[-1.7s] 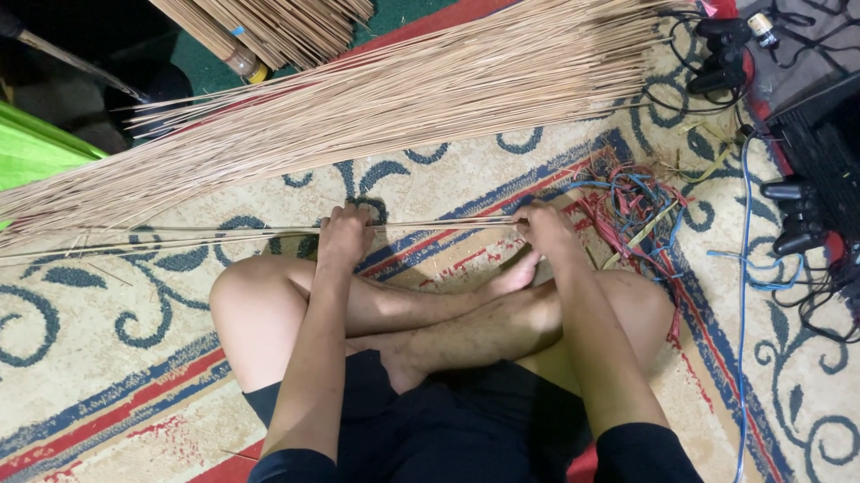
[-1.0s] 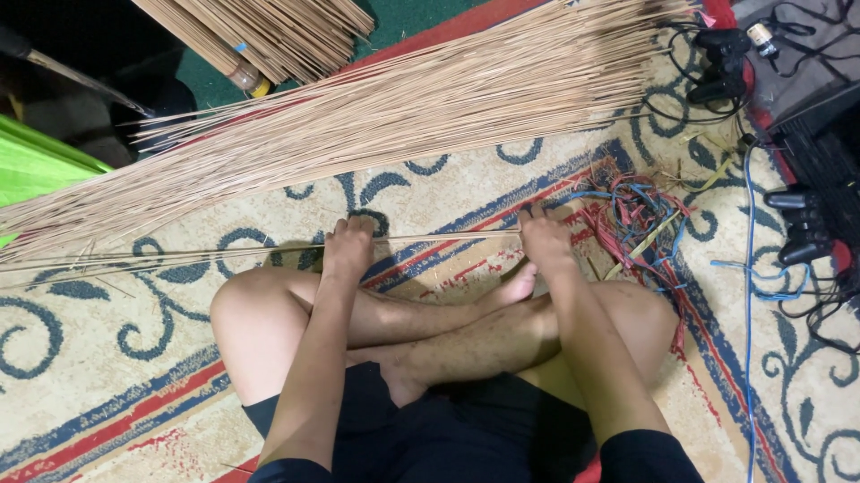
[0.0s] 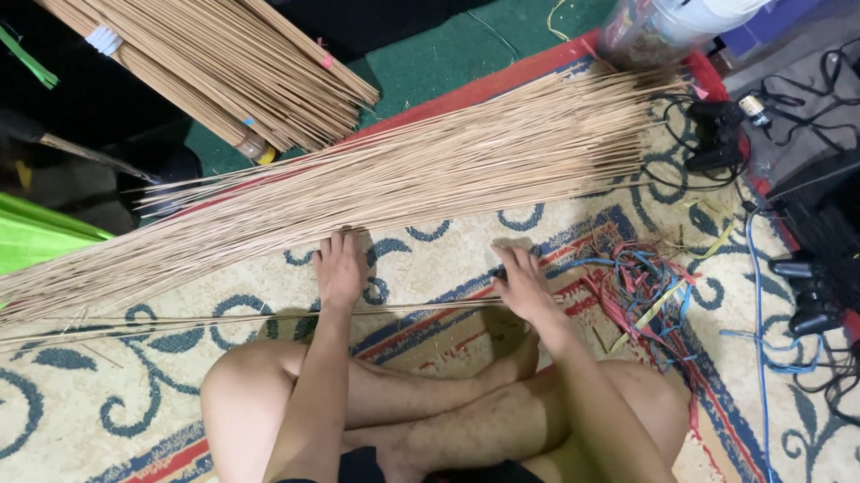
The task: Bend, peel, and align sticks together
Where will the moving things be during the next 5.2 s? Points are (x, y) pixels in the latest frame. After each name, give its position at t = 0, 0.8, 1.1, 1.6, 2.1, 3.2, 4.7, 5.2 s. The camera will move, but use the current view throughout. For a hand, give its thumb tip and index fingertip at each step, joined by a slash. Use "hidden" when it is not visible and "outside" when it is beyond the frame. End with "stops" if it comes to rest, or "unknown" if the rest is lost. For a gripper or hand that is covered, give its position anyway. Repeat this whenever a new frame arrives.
single long thin stick: hidden hidden hidden (391, 235) (420, 276) (428, 408) (471, 413) (484, 425)
left hand: (362, 255)/(352, 245) (359, 263)/(354, 242) (360, 265)/(351, 257) (374, 260)/(363, 260) (349, 296)/(339, 298) (407, 415)/(391, 423) (365, 423)/(360, 427) (396, 428)/(391, 428)
right hand: (492, 281)/(493, 246) (476, 267)/(489, 214) (474, 268)/(489, 218) (494, 253)/(505, 243) (573, 264)/(580, 263) (537, 407)/(529, 406) (564, 413)/(569, 410) (541, 427)/(543, 426)

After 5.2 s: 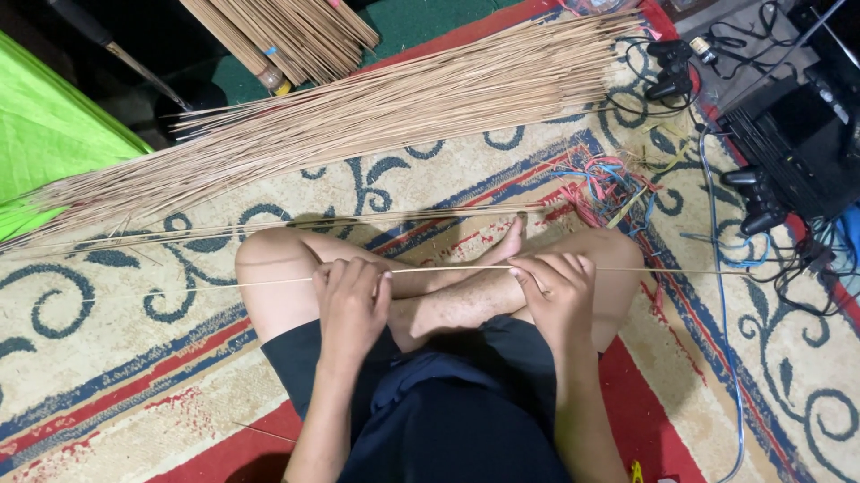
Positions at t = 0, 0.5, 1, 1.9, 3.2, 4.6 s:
single long thin stick: (464, 267) (479, 259) (478, 254) (510, 251) (505, 266) (510, 270)
left hand: (390, 275)/(385, 276) (474, 261)/(472, 263) (434, 231)/(433, 246) (365, 191)/(372, 185) (465, 271)/(461, 267) (444, 270)/(444, 273)
right hand: (511, 266)/(512, 262) (486, 259)/(486, 256) (487, 256)/(489, 254) (534, 252)/(536, 252) (517, 267)/(519, 265) (515, 268)/(513, 269)

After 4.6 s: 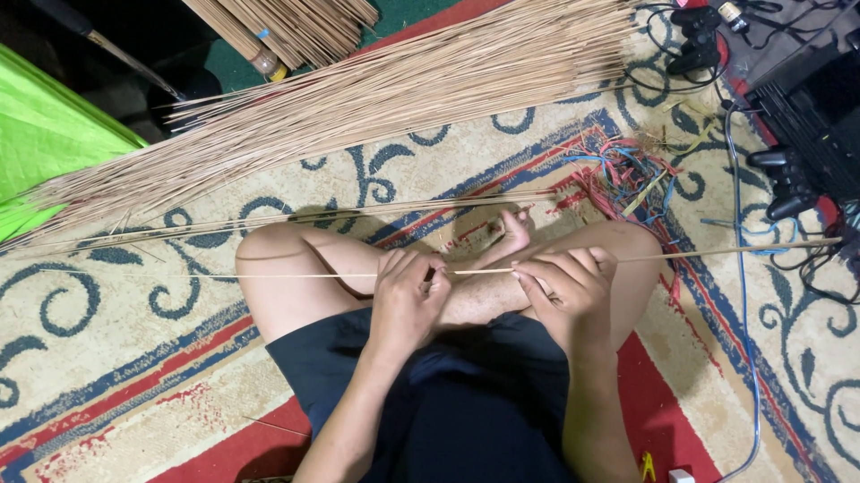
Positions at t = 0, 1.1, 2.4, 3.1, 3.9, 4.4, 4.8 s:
single long thin stick: (511, 270) (513, 270) (509, 267) (545, 256) (552, 217) (532, 236) (533, 253)
left hand: (442, 269)/(443, 273) (435, 273)/(435, 279) (418, 268)/(414, 275) (354, 243)/(356, 246) (392, 220)/(396, 231) (379, 244)/(372, 259) (424, 261)/(415, 271)
right hand: (516, 267)/(514, 269) (511, 270)/(507, 270) (531, 265)/(529, 263) (554, 257)/(557, 256) (530, 217)/(529, 214) (531, 241)/(530, 239) (501, 254)/(498, 256)

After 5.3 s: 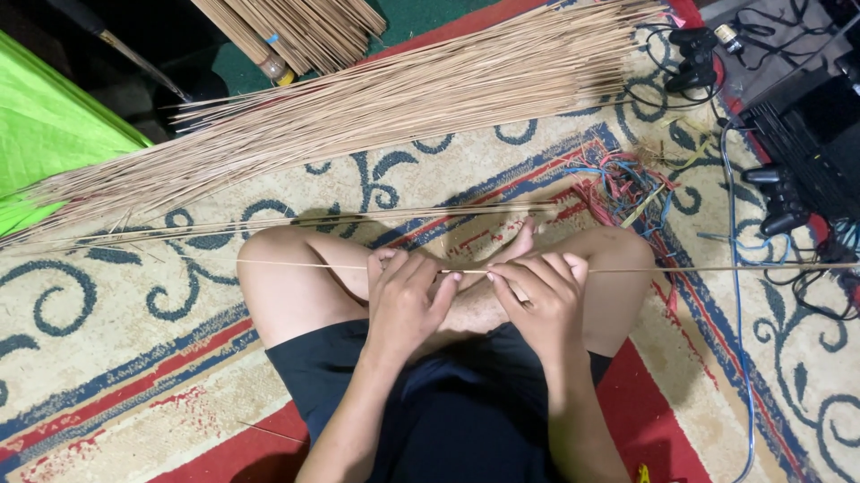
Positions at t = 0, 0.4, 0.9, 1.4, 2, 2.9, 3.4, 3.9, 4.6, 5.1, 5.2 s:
single long thin stick: (537, 271) (538, 273) (541, 272) (537, 275) (537, 269) (526, 281) (528, 291) (534, 286) (568, 281) (584, 276) (583, 276)
left hand: (454, 276)/(445, 276) (441, 273)/(442, 278) (399, 267)/(396, 261) (425, 279)/(415, 291) (342, 278)/(339, 282) (380, 284)/(381, 289) (406, 294)/(407, 301) (356, 276)/(365, 286) (288, 284)/(307, 294) (232, 287)/(248, 290) (270, 286)/(276, 288)
right hand: (492, 269)/(490, 272) (492, 269)/(491, 275) (514, 266)/(511, 270) (503, 277)/(500, 273) (564, 269)/(564, 263) (550, 277)/(549, 279) (510, 292)/(509, 292) (538, 287)/(539, 286) (572, 282)/(570, 282) (599, 280)/(599, 281) (599, 280)/(598, 280)

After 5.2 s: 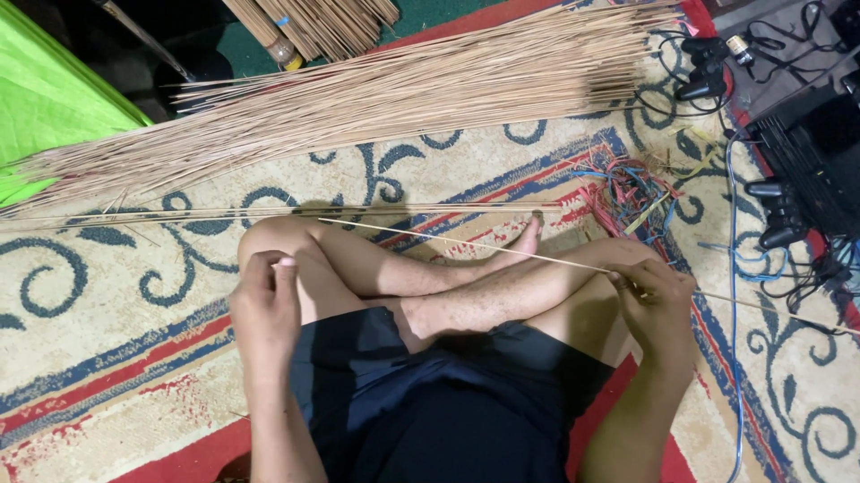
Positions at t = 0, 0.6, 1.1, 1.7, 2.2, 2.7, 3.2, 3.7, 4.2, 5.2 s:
single long thin stick: (591, 267) (599, 275) (578, 272) (569, 266) (562, 265) (536, 274) (493, 264) (457, 270) (431, 234) hidden
left hand: (280, 260)/(285, 263) (358, 192)/(371, 186) (393, 179)/(382, 130) (408, 225)/(395, 186) (399, 265)/(395, 270) (400, 275)/(395, 285) (376, 275)/(371, 278) (371, 279)/(364, 284) (387, 240)/(383, 237) (380, 206)/(383, 201)
right hand: (607, 272)/(606, 272) (583, 277)/(582, 273) (560, 274)/(560, 274) (548, 271)/(545, 264) (546, 267)/(546, 264) (543, 276)/(551, 276) (557, 271)/(565, 269) (549, 272)/(549, 268) (569, 229)/(567, 228) (518, 213)/(515, 211)

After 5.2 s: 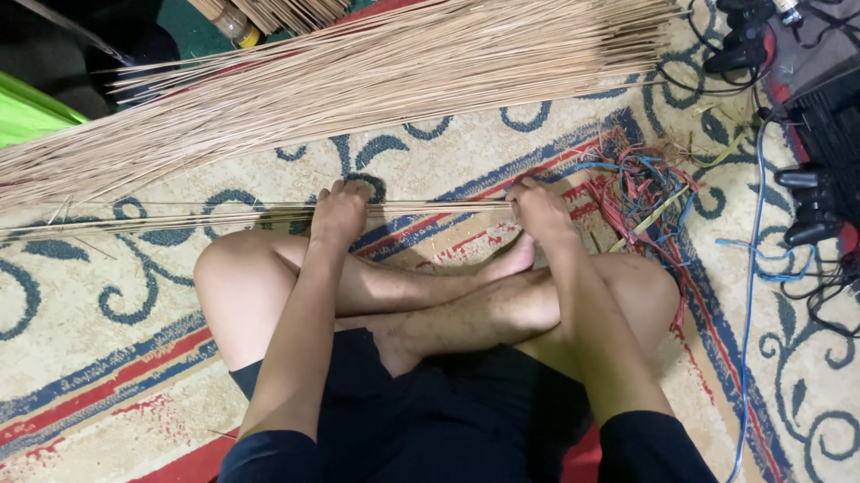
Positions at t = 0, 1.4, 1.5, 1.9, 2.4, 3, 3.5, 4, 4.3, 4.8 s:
left hand: (362, 206)/(366, 199) (365, 214)/(365, 201) (367, 215)/(365, 200) (362, 205)/(348, 200) (359, 211)/(344, 209) (359, 210)/(341, 213) (367, 212)/(345, 221) (366, 210)/(347, 219) stops
right hand: (515, 209)/(511, 207) (511, 223)/(507, 200) (511, 226)/(506, 209) (533, 199)/(538, 186) (588, 192)/(588, 164) (588, 191)/(586, 175) (533, 206)/(526, 199) (533, 203)/(526, 202) (531, 206)/(525, 203) (521, 210)/(524, 203)

